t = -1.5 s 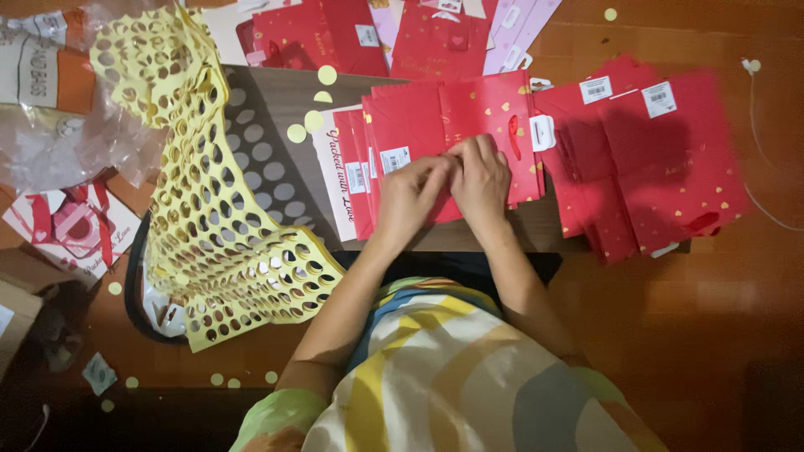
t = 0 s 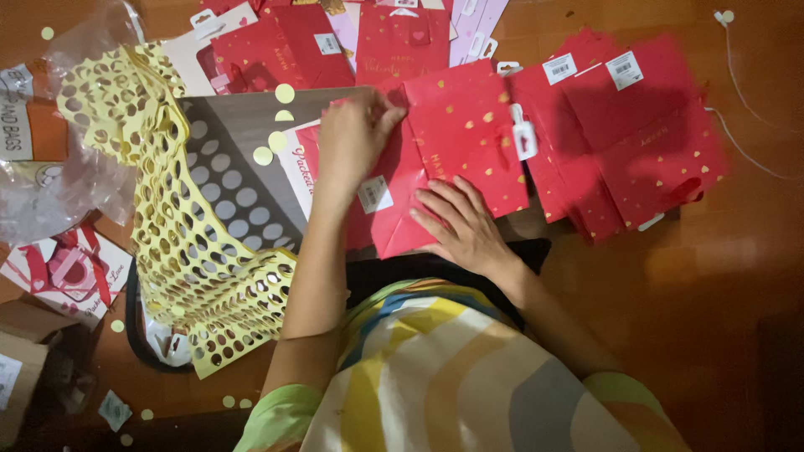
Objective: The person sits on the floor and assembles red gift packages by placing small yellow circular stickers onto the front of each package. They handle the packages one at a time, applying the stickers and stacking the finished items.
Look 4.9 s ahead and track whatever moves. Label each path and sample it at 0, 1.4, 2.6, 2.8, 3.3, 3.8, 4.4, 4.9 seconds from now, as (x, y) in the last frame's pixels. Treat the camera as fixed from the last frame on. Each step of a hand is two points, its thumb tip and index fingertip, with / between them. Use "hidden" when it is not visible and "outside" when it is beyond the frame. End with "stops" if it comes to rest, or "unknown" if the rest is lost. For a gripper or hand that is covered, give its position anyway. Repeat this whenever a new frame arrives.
red gift bag with gold hearts: (446, 157) (615, 163) (632, 129) stops
red gift bag with gold hearts: hidden (419, 157) (419, 157) (419, 157) (395, 147) stops
bunch of yellow round stickers: hidden (529, 173) (398, 187) (373, 185) hidden hidden (372, 174) (376, 172)
left hand: (405, 110)/(384, 110) (563, 172)/(572, 160) (419, 170)/(426, 158) (390, 160)/(394, 150) (356, 157)/(359, 149) (369, 154)/(371, 146) (384, 153)/(387, 146) (388, 153)/(391, 144)
right hand: (423, 246)/(414, 209) (534, 162)/(593, 123) (506, 145)/(537, 110) (454, 160)/(459, 144) (394, 144)/(401, 138) (392, 148)/(402, 142) stops

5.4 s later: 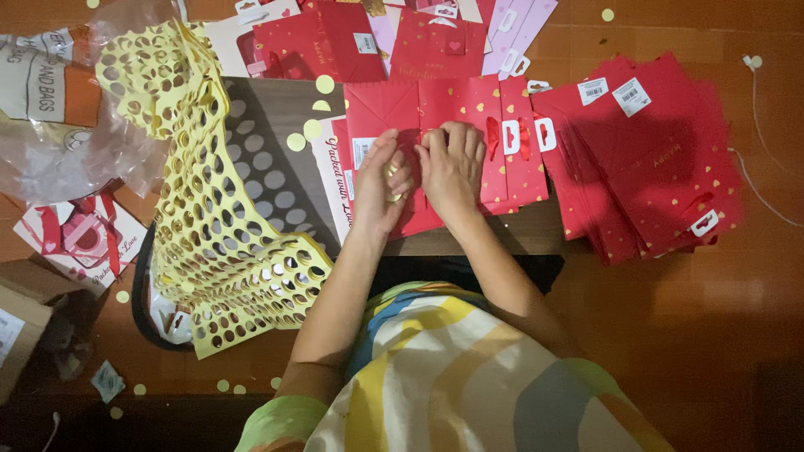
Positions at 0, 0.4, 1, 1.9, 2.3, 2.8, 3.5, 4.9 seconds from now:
red gift bag with gold hearts: (427, 153) (426, 153) (425, 154) (428, 152) (487, 134) (627, 171) (648, 160) (648, 160)
bunch of yellow round stickers: (394, 180) (387, 173) (393, 172) (338, 201) (369, 198) (471, 207) (398, 162) (409, 159)
left hand: (389, 143)/(394, 134) (384, 136)/(393, 125) (386, 142)/(399, 137) (315, 170)/(330, 161) (349, 157)/(368, 162) (479, 181)/(492, 183) (393, 133)/(407, 130) (387, 129)/(424, 131)
right hand: (418, 148)/(429, 142) (416, 146)/(428, 142) (427, 146)/(432, 138) (437, 189)/(423, 164) (499, 209)/(485, 195) (584, 209)/(595, 172) (461, 189)/(465, 161) (410, 183)/(414, 163)

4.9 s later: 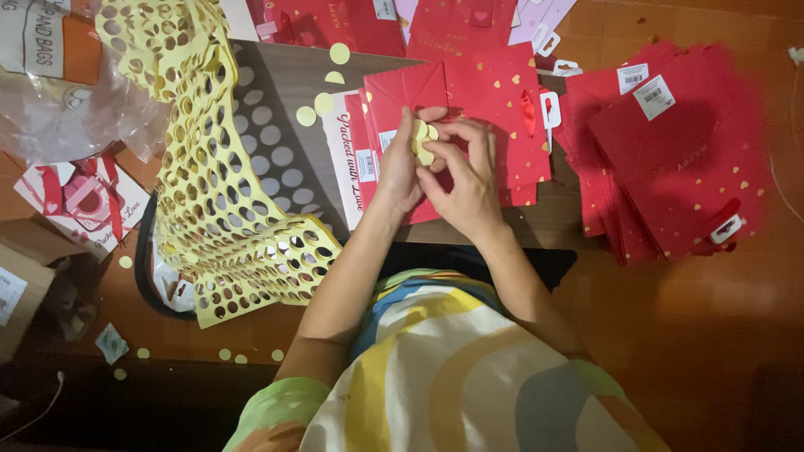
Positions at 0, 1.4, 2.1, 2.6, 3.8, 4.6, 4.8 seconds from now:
bunch of yellow round stickers: (423, 142) (426, 150) (430, 148) (430, 148) (437, 169) (431, 167) (430, 166)
yellow round sticker: hidden (462, 137) (468, 139) (467, 139) (446, 146) (450, 158) (451, 160)
left hand: (402, 108)/(441, 112) (449, 127)/(458, 142) (456, 139)/(462, 136) (456, 138)/(461, 136) (445, 147)/(461, 116) (460, 146)/(463, 135) (456, 144)/(458, 132)
right hand: (424, 169)/(430, 147) (471, 143)/(471, 133) (476, 145)/(482, 126) (481, 145)/(484, 125) (489, 144)/(495, 124) (473, 147)/(469, 129) (466, 147)/(466, 131)

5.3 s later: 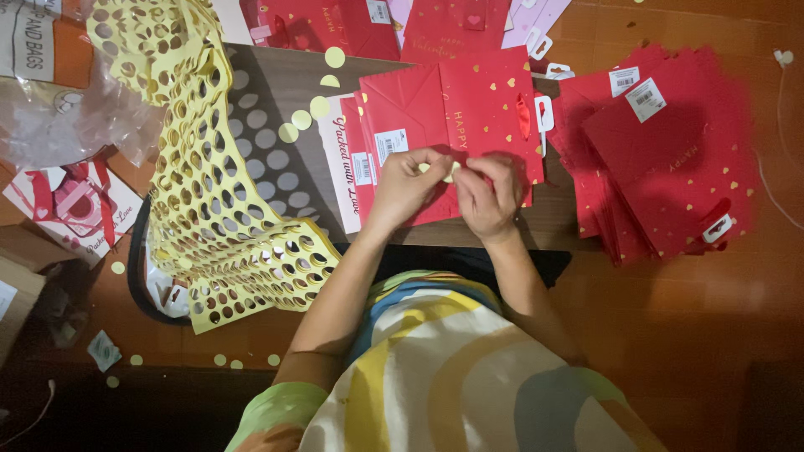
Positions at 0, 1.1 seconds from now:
left hand: (449, 160)/(451, 174) (439, 171)/(441, 160)
right hand: (458, 170)/(462, 169) (442, 140)/(455, 140)

